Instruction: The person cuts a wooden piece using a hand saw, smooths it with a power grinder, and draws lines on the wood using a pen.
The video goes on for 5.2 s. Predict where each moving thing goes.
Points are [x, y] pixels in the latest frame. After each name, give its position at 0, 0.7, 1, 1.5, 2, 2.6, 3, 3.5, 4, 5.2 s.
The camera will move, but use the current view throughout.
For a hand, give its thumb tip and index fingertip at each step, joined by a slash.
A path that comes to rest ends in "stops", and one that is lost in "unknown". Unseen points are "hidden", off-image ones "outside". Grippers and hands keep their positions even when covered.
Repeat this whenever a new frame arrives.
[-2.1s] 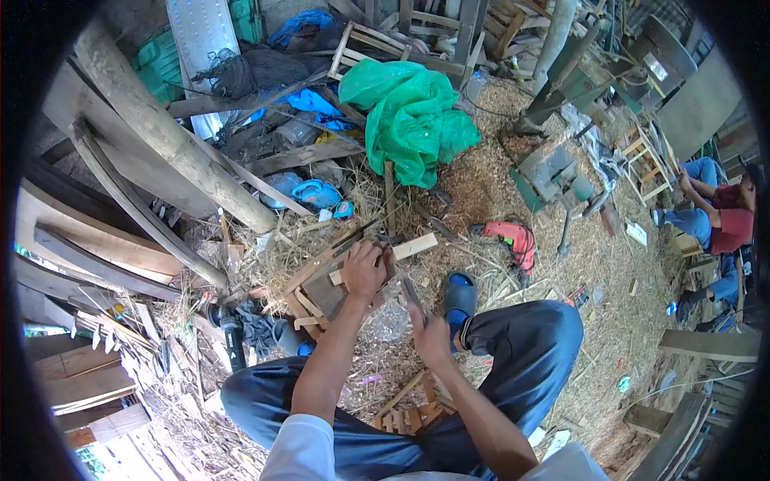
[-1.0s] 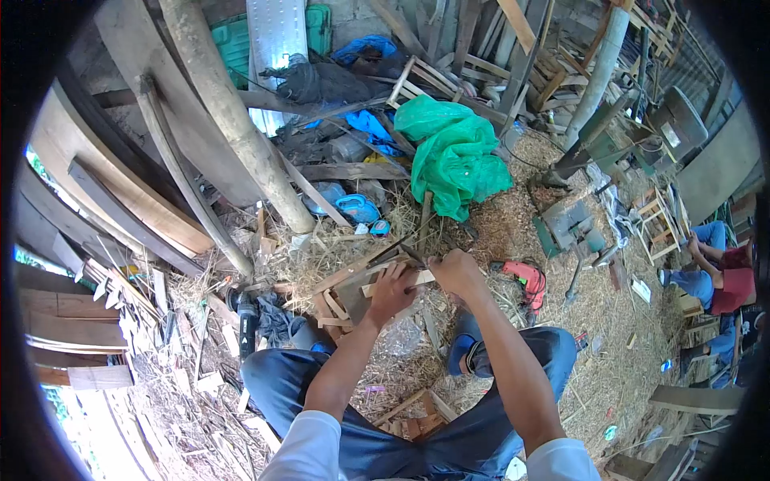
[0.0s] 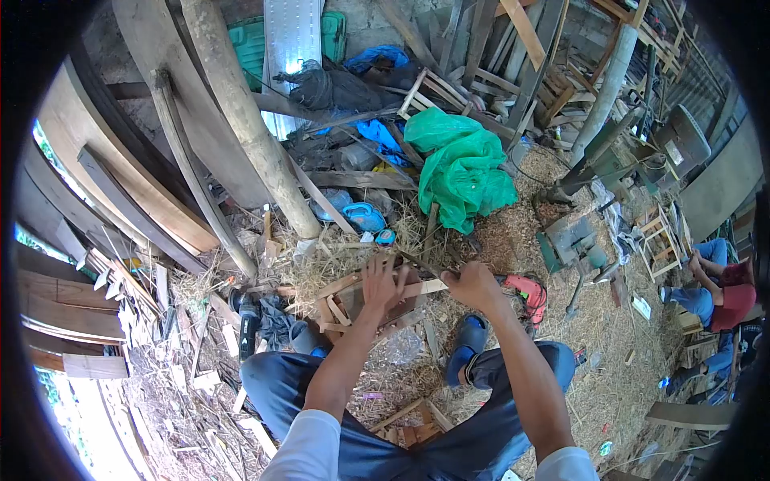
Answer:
hand saw: [431, 269] [441, 276] [460, 293] [461, 306] [450, 303] [437, 298] [438, 301] [443, 319] [446, 321] [438, 268]
left hand: [405, 271]/[394, 256] [361, 273]/[350, 282] [407, 281]/[400, 271] [415, 267]/[410, 258] [407, 260]/[401, 253] [408, 265]/[403, 255] stops
right hand: [444, 274]/[464, 283] [455, 287]/[471, 297] [468, 309]/[480, 323] [469, 334]/[478, 352] [463, 333]/[470, 353] [440, 325]/[446, 338] [445, 331]/[450, 347] [444, 344]/[448, 354] [447, 357]/[447, 369] [437, 305]/[439, 312]

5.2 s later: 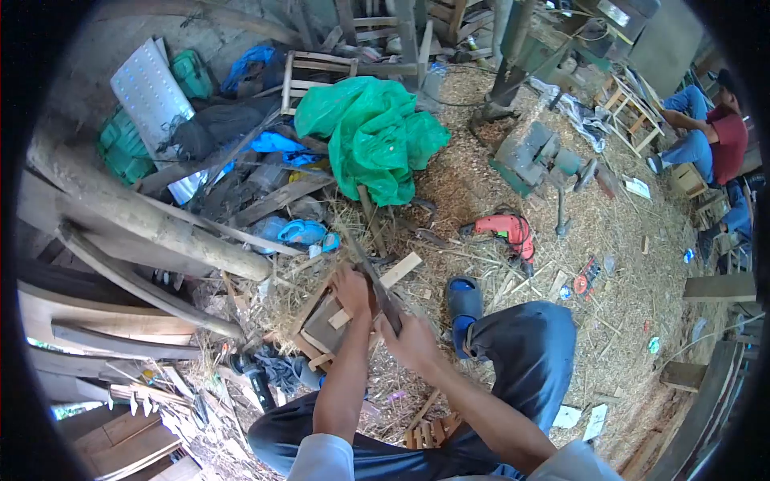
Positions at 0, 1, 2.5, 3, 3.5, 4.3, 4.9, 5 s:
hand saw: [372, 277] [393, 314] [374, 281] [372, 277] [379, 301] [353, 297] [371, 279] [386, 307]
right hand: [385, 320]/[396, 321] [405, 352]/[415, 360] [384, 318]/[394, 319] [370, 307]/[385, 315] [385, 323]/[402, 339] [365, 314]/[392, 329] [390, 304]/[404, 311] [394, 330]/[405, 334]

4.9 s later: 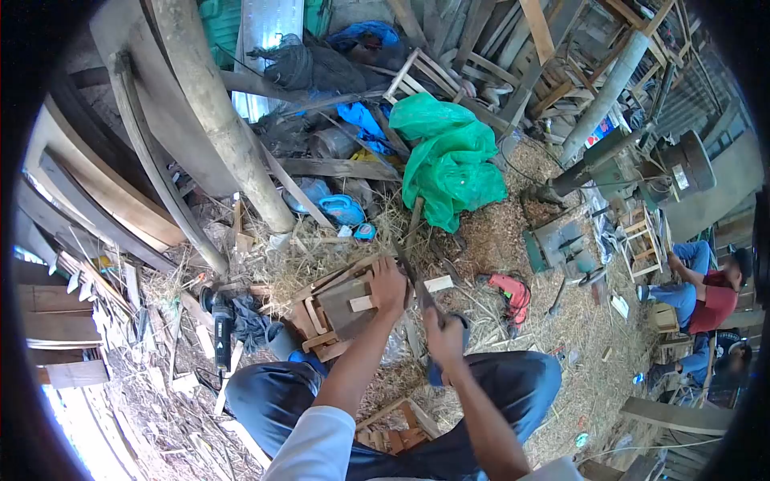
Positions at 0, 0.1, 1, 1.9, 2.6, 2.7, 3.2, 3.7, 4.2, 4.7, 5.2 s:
hand saw: [416, 283] [416, 312] [517, 211] [481, 184] [479, 174] [485, 169] [484, 172] [483, 172] [502, 218] [476, 280] [454, 317]
pale wooden strip: [402, 293] [402, 295] [416, 281] [408, 269] [414, 271] [419, 270] [420, 271] [413, 271] [420, 270] [403, 294] [403, 293]
left hand: [394, 270]/[388, 257] [393, 270]/[387, 259] [420, 299]/[418, 282] [419, 272]/[407, 258] [429, 284]/[416, 272] [434, 284]/[424, 272] [426, 268]/[425, 264] [431, 276]/[409, 262] [419, 282]/[416, 256] [400, 300]/[401, 286] [401, 269]/[395, 262]
right hand: [427, 311]/[430, 322] [418, 334]/[419, 342] [529, 254]/[523, 277] [495, 227]/[487, 248] [503, 236]/[488, 259] [508, 233]/[495, 256] [506, 234]/[494, 255] [502, 237]/[488, 246] [494, 251]/[503, 262] [503, 302]/[499, 315] [478, 341]/[476, 353]

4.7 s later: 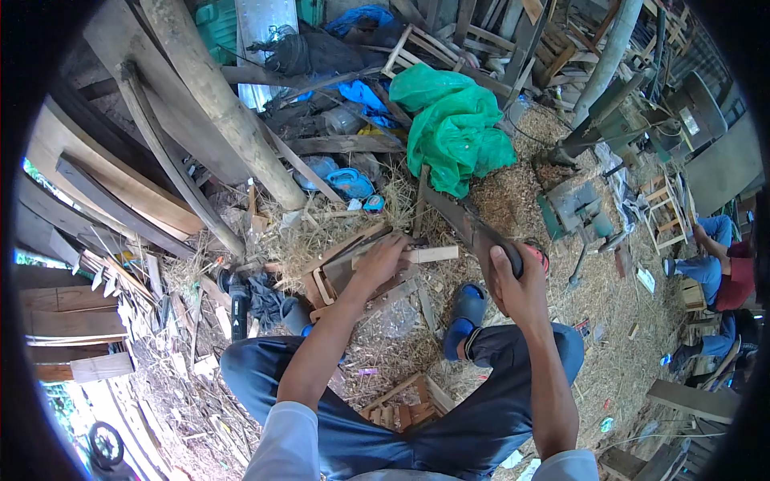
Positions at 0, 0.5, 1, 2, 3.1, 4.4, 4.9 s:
hand saw: [467, 226] [445, 267] [430, 266] [435, 268] [405, 225] [437, 254] [428, 260]
pale wooden strip: [407, 257] [407, 257] [406, 257] [404, 255] [404, 251] [412, 240] [408, 252]
left hand: [404, 264]/[405, 250] [404, 231]/[398, 226] [399, 229]/[392, 224] [399, 263]/[396, 243] [400, 241]/[387, 222] [404, 249]/[406, 244] [393, 265]/[406, 251]
right hand: [496, 248]/[497, 266] [471, 292]/[473, 308] [448, 293]/[458, 303] [460, 295]/[466, 310] [415, 229]/[433, 247] [455, 287]/[453, 298] [444, 301]/[443, 317]

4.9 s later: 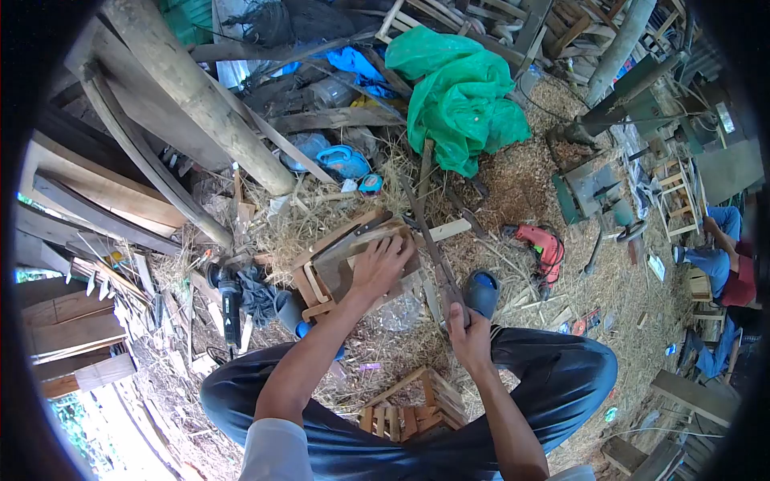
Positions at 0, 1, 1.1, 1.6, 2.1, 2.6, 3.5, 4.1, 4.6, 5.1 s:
hand saw: [436, 256] [438, 252] [436, 252] [437, 272] [432, 292] [427, 272] [440, 312] [428, 266] [434, 276] [449, 306]
left hand: [394, 260]/[408, 243] [404, 261]/[395, 245] [403, 259]/[395, 242] [412, 255]/[408, 249] [405, 253]/[403, 246] [407, 253]/[405, 249] [406, 248]/[402, 245] [409, 250]/[404, 251] [414, 240]/[406, 242] [412, 239]/[403, 242]
right hand: [454, 306]/[452, 321] [459, 303]/[454, 324] [454, 300]/[448, 317] [441, 307]/[440, 316] [435, 325]/[435, 340] [432, 302]/[436, 324] [440, 338]/[440, 353] [432, 298]/[435, 319] [440, 303]/[445, 317] [457, 340]/[460, 354]

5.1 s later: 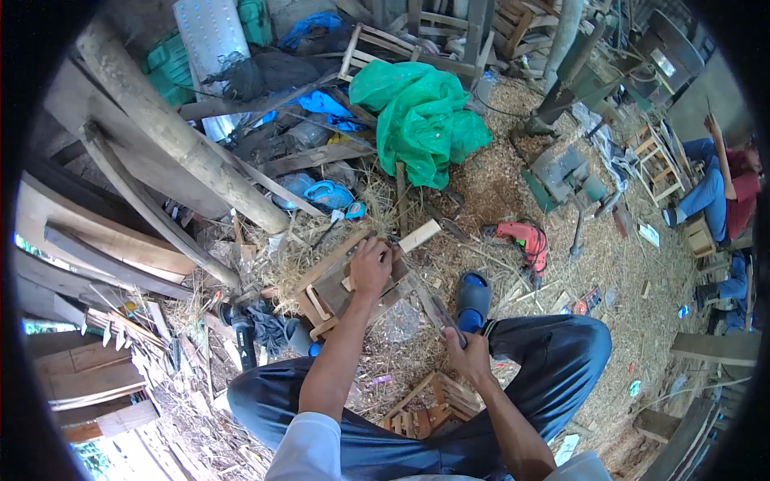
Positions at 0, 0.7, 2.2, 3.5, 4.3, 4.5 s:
hand saw: [434, 303] [432, 302] [392, 233] [412, 275] [409, 280] [401, 285]
right hand: [446, 331]/[454, 346] [443, 322]/[448, 329] [393, 233]/[406, 244] [441, 307]/[449, 321] [428, 314]/[440, 328] [417, 318]/[434, 331]

